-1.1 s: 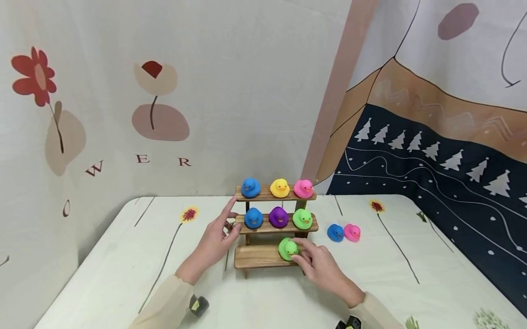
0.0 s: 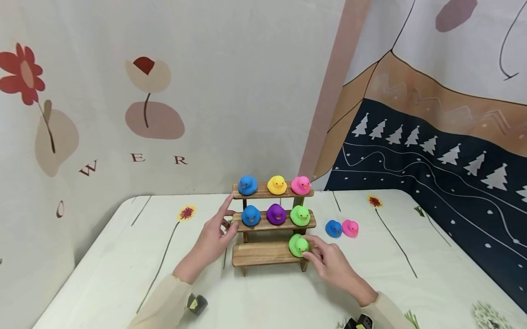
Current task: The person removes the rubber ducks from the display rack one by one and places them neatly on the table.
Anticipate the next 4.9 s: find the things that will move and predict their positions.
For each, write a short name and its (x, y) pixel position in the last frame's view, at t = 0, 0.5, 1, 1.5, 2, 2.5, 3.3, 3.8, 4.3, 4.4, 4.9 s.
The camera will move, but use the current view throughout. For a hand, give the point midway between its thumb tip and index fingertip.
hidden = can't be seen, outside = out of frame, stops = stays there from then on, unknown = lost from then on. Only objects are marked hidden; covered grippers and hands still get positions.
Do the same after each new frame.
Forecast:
green rubber duck: (298, 245) (305, 246) (311, 244) (317, 240) (323, 235) (329, 230) (336, 227) (343, 224) (354, 221) (356, 221) (365, 221)
right hand: (295, 247) (301, 248) (308, 245) (314, 240) (320, 235) (326, 232) (335, 228) (342, 225) (353, 222) (355, 221) (364, 222)

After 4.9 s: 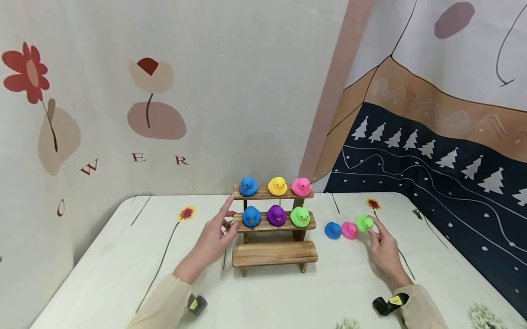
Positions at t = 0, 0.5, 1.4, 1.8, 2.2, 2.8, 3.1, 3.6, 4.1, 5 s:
right hand: (363, 224) (365, 225) (365, 228) (365, 229) (364, 227) (360, 227) (350, 226) (338, 226) (327, 228) (310, 226)

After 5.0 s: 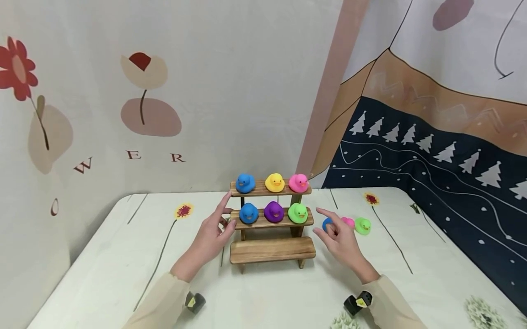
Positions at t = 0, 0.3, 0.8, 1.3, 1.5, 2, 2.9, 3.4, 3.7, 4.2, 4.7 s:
green rubber duck: (298, 213) (298, 213) (298, 213) (297, 212) (298, 212) (299, 213) (302, 217) (305, 217) (308, 219) (313, 220) (319, 220)
right hand: (308, 222) (302, 218) (295, 211) (293, 212) (293, 212) (294, 213) (298, 216) (301, 218) (305, 219) (310, 221) (317, 221)

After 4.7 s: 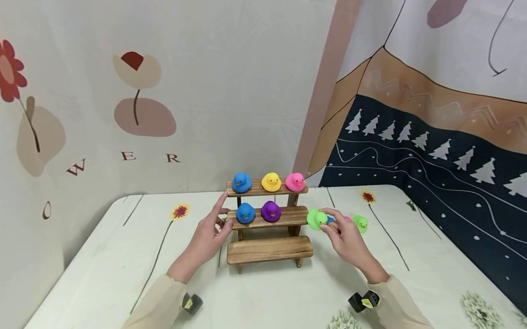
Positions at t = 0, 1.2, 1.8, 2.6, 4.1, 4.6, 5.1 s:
green rubber duck: (316, 219) (326, 226) (328, 230) (330, 234) (333, 240) stops
right hand: (314, 220) (322, 226) (323, 229) (325, 233) (326, 239) (327, 238) (325, 232)

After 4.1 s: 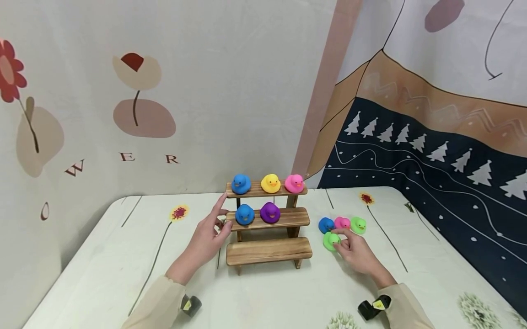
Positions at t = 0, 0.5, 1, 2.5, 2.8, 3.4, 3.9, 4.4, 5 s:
right hand: (325, 240) (326, 239) (323, 233) (302, 219) (299, 217) (293, 216) (290, 217) (285, 219) (279, 219)

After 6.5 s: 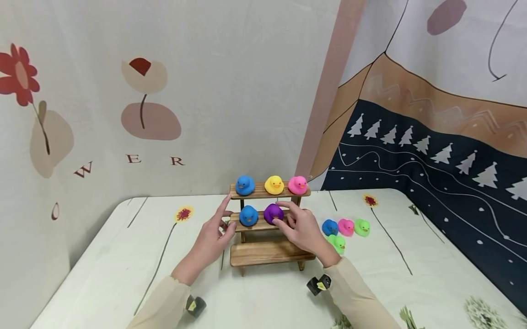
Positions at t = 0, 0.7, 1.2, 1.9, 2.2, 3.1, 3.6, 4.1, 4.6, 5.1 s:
purple rubber duck: (273, 215) (274, 215) (275, 215) (277, 217) (278, 218) (285, 220) (288, 222) stops
right hand: (268, 214) (268, 215) (270, 216) (272, 217) (274, 219) (280, 222) (284, 224) (284, 225) (287, 226) (288, 227)

